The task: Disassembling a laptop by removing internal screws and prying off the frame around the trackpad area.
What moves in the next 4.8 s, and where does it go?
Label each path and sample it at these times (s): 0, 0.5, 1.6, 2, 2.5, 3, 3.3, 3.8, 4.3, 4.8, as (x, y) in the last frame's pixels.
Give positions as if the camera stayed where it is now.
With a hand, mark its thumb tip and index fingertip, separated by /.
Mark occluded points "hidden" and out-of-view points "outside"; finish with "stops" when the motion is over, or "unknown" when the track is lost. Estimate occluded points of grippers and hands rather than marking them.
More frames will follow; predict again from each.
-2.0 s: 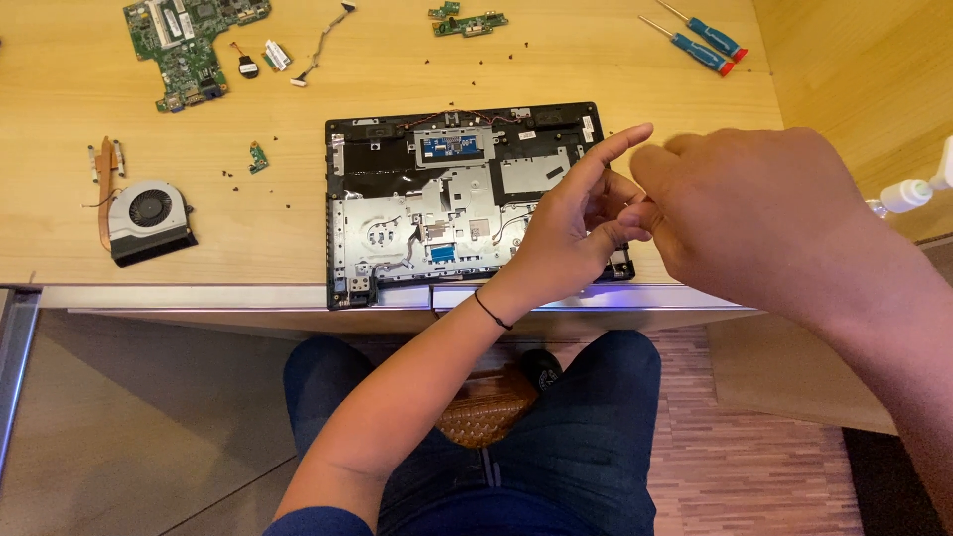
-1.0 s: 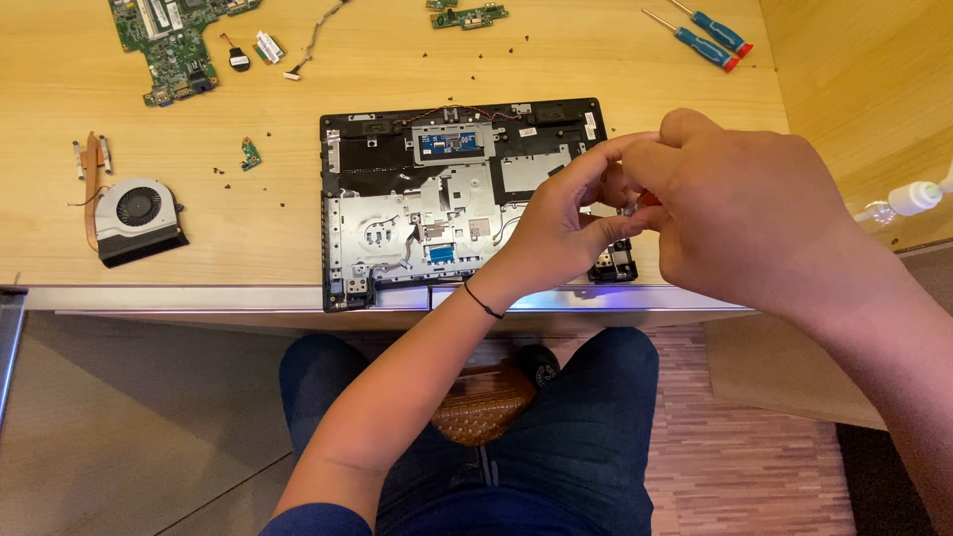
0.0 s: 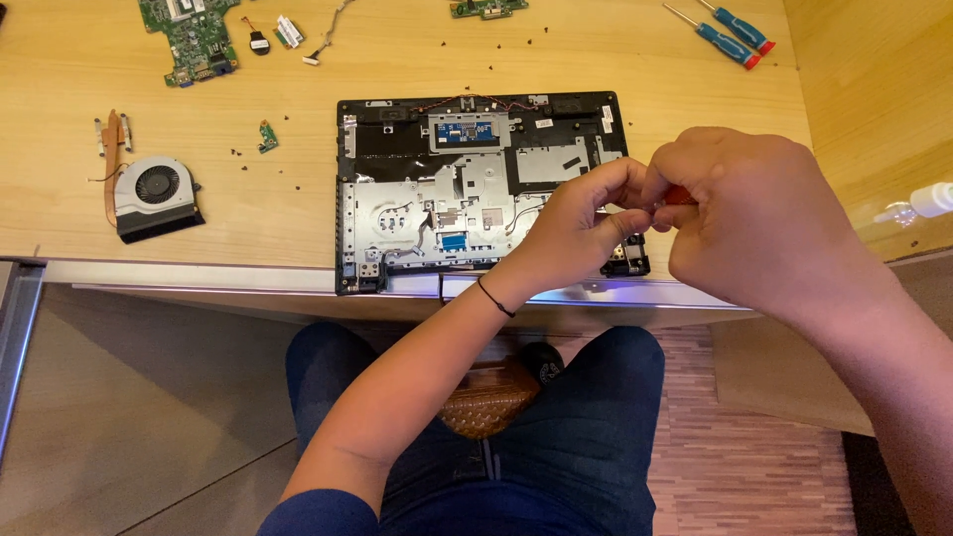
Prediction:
red screwdriver with clear neck: (669, 198) (677, 189) (737, 225) (729, 162) (708, 130) (706, 130) (702, 143) (702, 146) (702, 150) (700, 153)
left hand: (641, 217)/(650, 209) (643, 216)/(657, 208) (334, 274)/(364, 267) (357, 268)/(367, 259) (391, 272)/(374, 259) (394, 258)/(373, 259) (394, 258)/(372, 263) (403, 263)/(370, 263) (395, 271)/(369, 257) (368, 290)/(365, 264)
right hand: (689, 212)/(661, 210) (686, 211)/(664, 202) (758, 238)/(785, 235) (748, 171)/(752, 163) (727, 139)/(729, 130) (725, 140)/(728, 130) (720, 153)/(724, 142) (721, 157)/(724, 146) stops

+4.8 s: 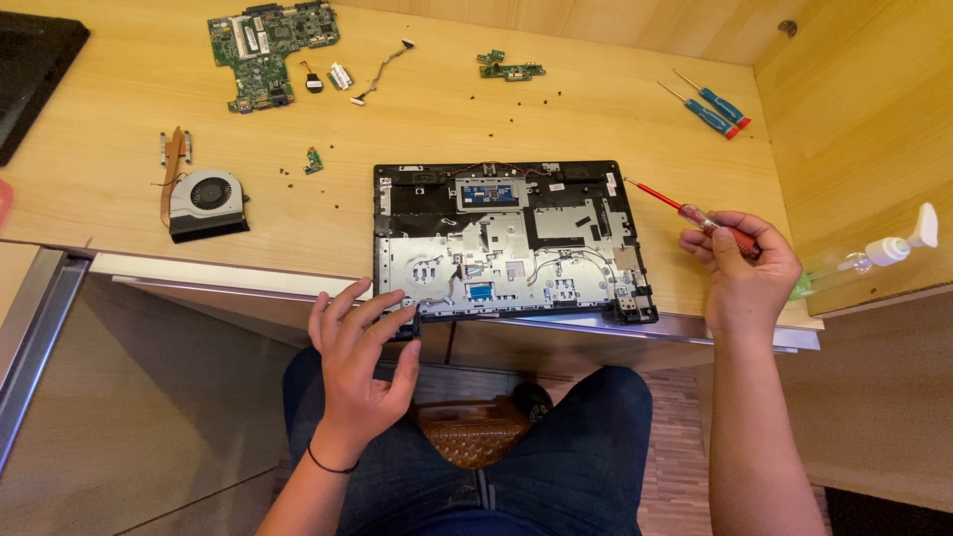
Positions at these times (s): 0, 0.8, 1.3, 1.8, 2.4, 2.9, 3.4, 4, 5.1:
red screwdriver with clear neck: (698, 219) (549, 258) (534, 256) (535, 264) (515, 311) (508, 311) (515, 327) (503, 295) (498, 300)
left hand: (415, 339)/(414, 315) (442, 261)/(443, 240) (437, 247)/(432, 224) (427, 249)/(424, 237) (387, 268)/(396, 270) (392, 268)/(399, 271) (400, 280)/(403, 281) (408, 264)/(404, 257) (409, 286)/(408, 275)
right hand: (715, 225)/(718, 218) (576, 270)/(574, 254) (566, 267)/(563, 248) (567, 278)/(567, 259) (551, 333)/(554, 314) (540, 332)/(542, 314) (548, 351)/(578, 319) (525, 299)/(583, 284) (513, 296)/(561, 281)

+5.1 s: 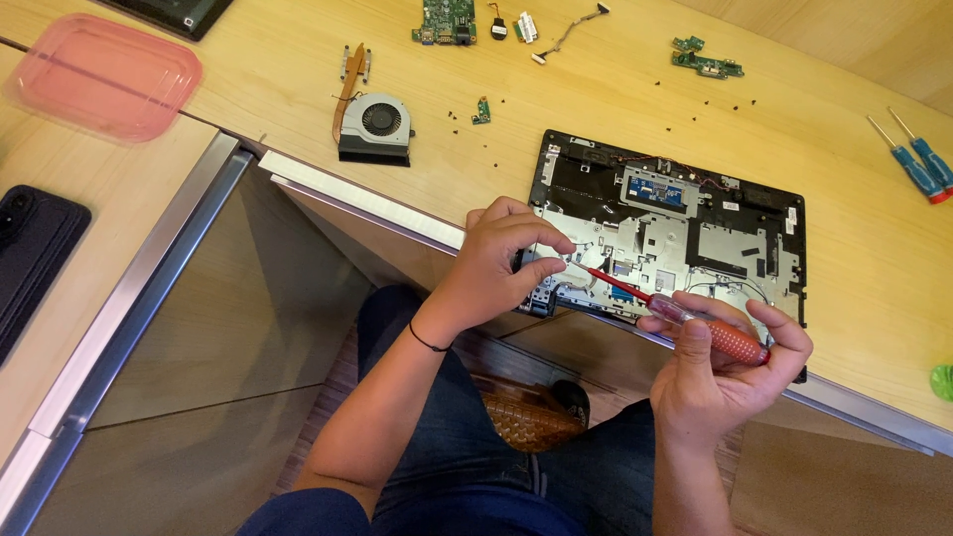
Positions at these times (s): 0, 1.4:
red screwdriver with clear neck: (672, 311) (639, 306)
left hand: (566, 268)/(570, 256) (528, 279)/(538, 289)
right hand: (696, 314)/(758, 314) (658, 302)/(717, 294)

